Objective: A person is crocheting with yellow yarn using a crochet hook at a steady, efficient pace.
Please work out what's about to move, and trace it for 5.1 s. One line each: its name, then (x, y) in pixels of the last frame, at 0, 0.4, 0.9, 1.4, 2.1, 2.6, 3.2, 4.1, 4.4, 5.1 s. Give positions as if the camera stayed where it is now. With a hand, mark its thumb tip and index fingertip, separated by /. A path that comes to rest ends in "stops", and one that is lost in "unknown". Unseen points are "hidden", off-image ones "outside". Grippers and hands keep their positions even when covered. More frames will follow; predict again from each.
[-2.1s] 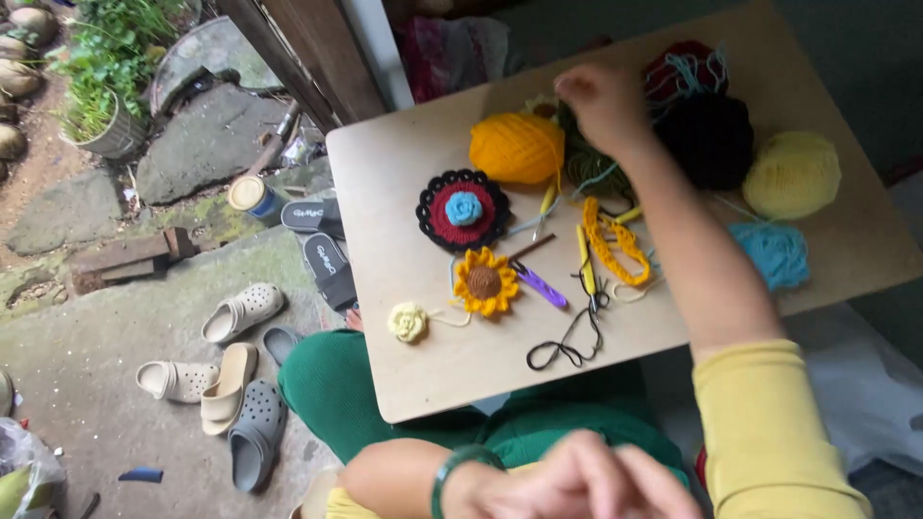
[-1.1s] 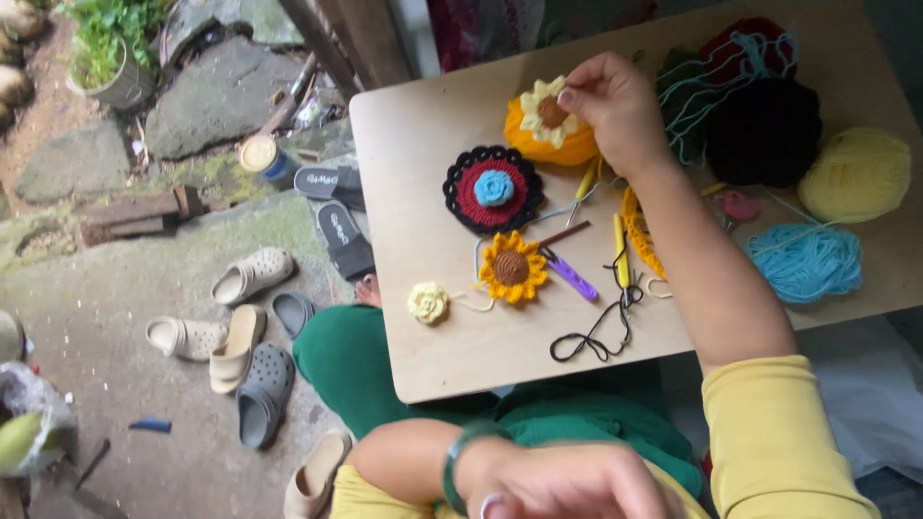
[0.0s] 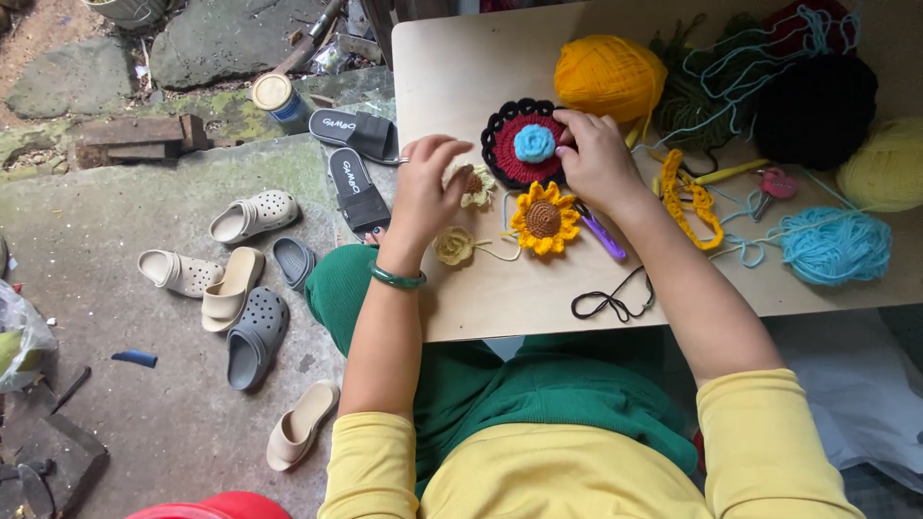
small blue crochet rose: (534, 143) (537, 147) (500, 195) (492, 217) stops
golden yellow crochet strip: (688, 202) (688, 202) (688, 202) (688, 202) (688, 202) (688, 202) (688, 202) (596, 223) (593, 246) (651, 266)
yellow-handled crochet hook: (728, 173) (728, 173) (728, 173) (728, 173) (728, 173) (728, 173) (731, 186) (738, 219) (712, 235) outside
left hand: (469, 173)/(469, 150) (494, 195)/(502, 182) (442, 227)/(435, 205) (456, 237)/(450, 210) (437, 165)/(435, 148) (415, 155)/(411, 134) (419, 153)/(417, 140) (643, 235)/(617, 180) (599, 226)/(621, 200) (627, 269)/(660, 266)
right hand: (558, 152)/(552, 116) (534, 168)/(543, 120) (506, 220)/(500, 173) (613, 208)/(617, 188) (701, 208)/(702, 204) (759, 192)/(757, 180) (725, 196)/(738, 184) (683, 206)/(689, 184) (665, 222)/(660, 204) (773, 246)/(783, 223)

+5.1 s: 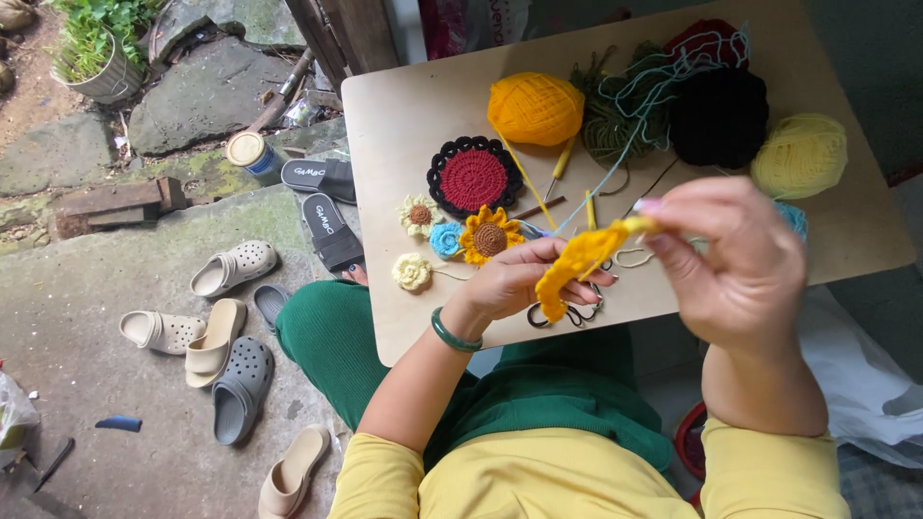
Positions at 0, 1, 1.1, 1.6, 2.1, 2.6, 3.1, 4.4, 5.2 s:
golden yellow crochet strip: (577, 264) (633, 145) (618, 153) (579, 232) (581, 239) (533, 241) (526, 255) (530, 257) (535, 272)
yellow-handled crochet hook: (639, 225) (677, 142) (658, 158) (599, 221) (601, 236) (552, 236) (547, 248) (595, 241) (606, 262)
left hand: (558, 269)/(585, 263) (566, 353)/(567, 343) (577, 306)/(573, 285) (568, 232)/(551, 223) (529, 219)/(530, 190) (525, 250)/(515, 209) (519, 244)/(521, 230) (527, 247)/(519, 210) (526, 268)/(541, 228)
right hand: (647, 230)/(651, 210) (679, 146)/(680, 130) (654, 164)/(652, 144) (606, 221)/(586, 203) (608, 243)/(588, 221) (557, 246)/(553, 215) (551, 257)/(557, 231) (565, 239)/(579, 233) (577, 267)/(583, 261)

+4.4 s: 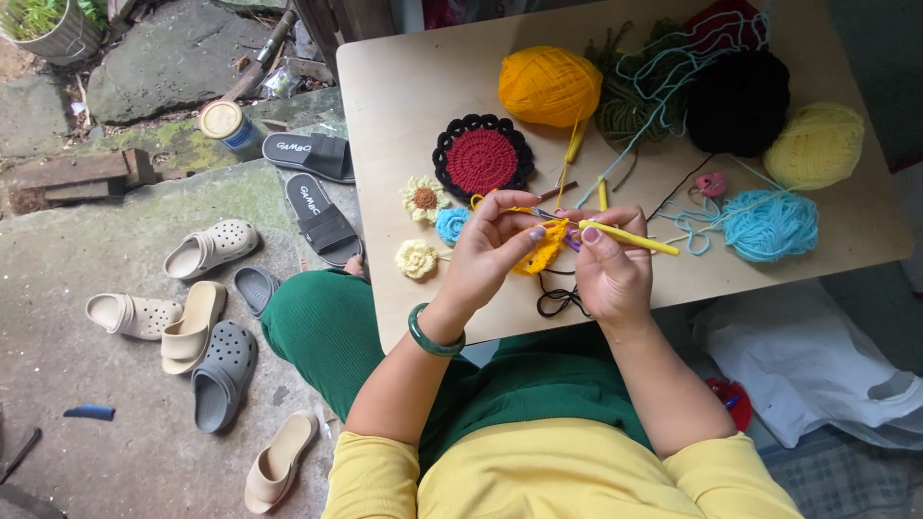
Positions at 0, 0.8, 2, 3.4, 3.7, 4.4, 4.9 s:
golden yellow crochet strip: (544, 248) (550, 264) (560, 260) (557, 256) (566, 274) (561, 282) (559, 284)
yellow-handled crochet hook: (620, 235) (628, 256) (641, 258) (614, 320) (654, 312) (683, 300) (670, 289)
left hand: (548, 239)/(539, 199) (549, 262)/(564, 220) (566, 263)/(557, 202) (574, 266)/(559, 209) (573, 278)/(566, 211) (569, 282)/(570, 225) (579, 291)/(582, 236)
right hand: (586, 231)/(600, 225) (595, 260)/(602, 254) (608, 259)/(619, 256) (575, 276)/(572, 283) (589, 281)/(591, 288) (633, 287)/(618, 292) (624, 285)/(623, 282)

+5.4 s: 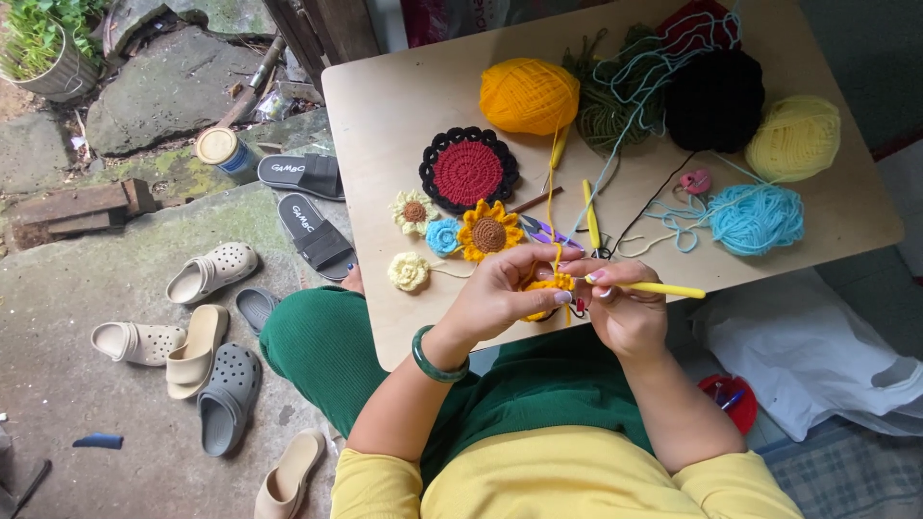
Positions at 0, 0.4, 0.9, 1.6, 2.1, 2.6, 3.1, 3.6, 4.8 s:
golden yellow crochet strip: (548, 293) (552, 290) (561, 296) (551, 299) (554, 298) (570, 304) (557, 297) (554, 304) (568, 284)
yellow-handled crochet hook: (649, 287) (649, 304) (653, 300) (666, 276) (649, 297) (629, 346) (674, 302) (661, 275) (662, 322)
left hand: (575, 302)/(581, 249) (576, 293)/(575, 240) (574, 291)/(565, 230) (558, 288)/(564, 236) (580, 295)/(575, 231) (594, 296)/(582, 235) (573, 291)/(563, 227) (571, 294)/(569, 233) (584, 290)/(579, 234)
right hand: (602, 287)/(599, 285) (595, 286)/(589, 285) (601, 292)/(610, 291) (638, 283)/(633, 274) (602, 288)/(592, 282) (589, 300)/(585, 307) (629, 290)/(633, 292) (640, 284)/(633, 273) (599, 289)/(590, 293)

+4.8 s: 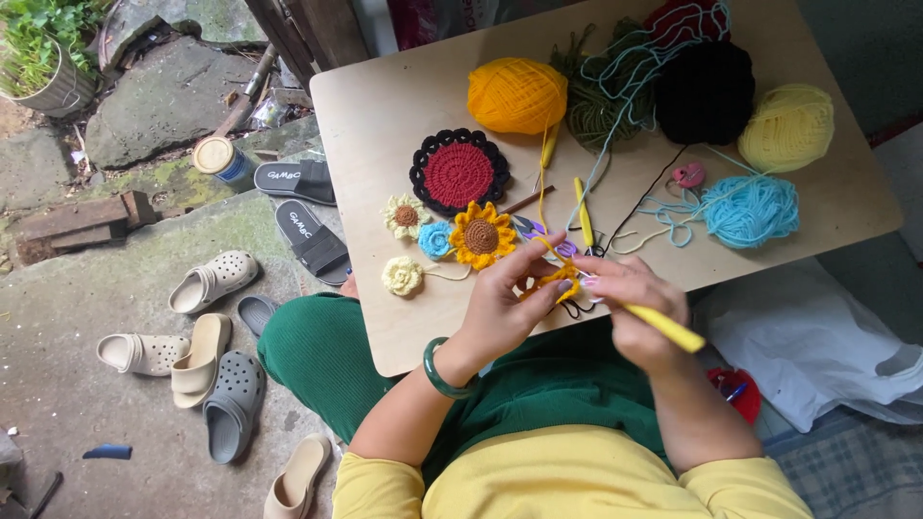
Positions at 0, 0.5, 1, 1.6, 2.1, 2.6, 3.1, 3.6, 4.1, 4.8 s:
golden yellow crochet strip: (558, 284) (547, 291) (549, 299) (565, 307) (549, 300) (552, 302) (560, 306) (551, 308) (556, 309) (559, 301)
yellow-handled crochet hook: (653, 319) (680, 297) (668, 287) (652, 306) (676, 294) (666, 273) (629, 338) (671, 312) (652, 303) (679, 273)
right hand: (590, 287)/(581, 292) (632, 294)/(618, 297) (627, 290)/(621, 288) (611, 297)/(604, 301) (630, 293)/(627, 298) (641, 278)/(632, 273) (586, 297)/(581, 304) (622, 299)/(624, 306) (608, 297)/(605, 294) (637, 288)/(631, 288)

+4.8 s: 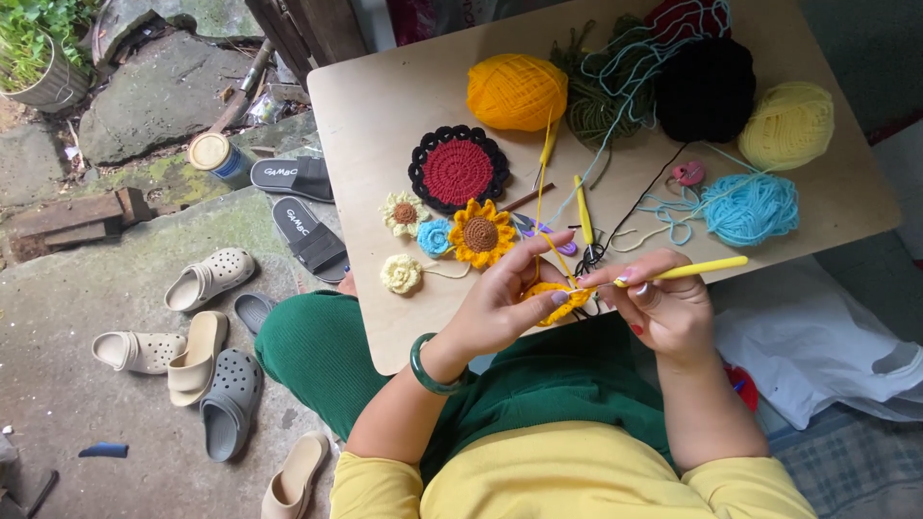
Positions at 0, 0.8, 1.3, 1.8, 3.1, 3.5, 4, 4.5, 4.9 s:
golden yellow crochet strip: (558, 300) (572, 312) (560, 293) (560, 299) (552, 295) (551, 296) (553, 296) stops
yellow-handled crochet hook: (678, 271) (642, 346) (678, 268) (660, 308) (669, 294) (674, 291) (674, 289) (671, 285) (668, 281)
left hand: (565, 302)/(566, 232) (574, 297)/(573, 237) (564, 288)/(566, 227) (583, 293)/(577, 237) (562, 284)/(557, 232) (559, 289)/(561, 240) (564, 292)/(567, 242) (570, 297)/(573, 248) (571, 300)/(574, 249)
right hand: (636, 286)/(630, 286) (590, 305)/(584, 312) (643, 280)/(633, 278) (613, 295)/(606, 293) (621, 287)/(621, 295) (631, 287)/(629, 293) (635, 284)/(627, 285) stops

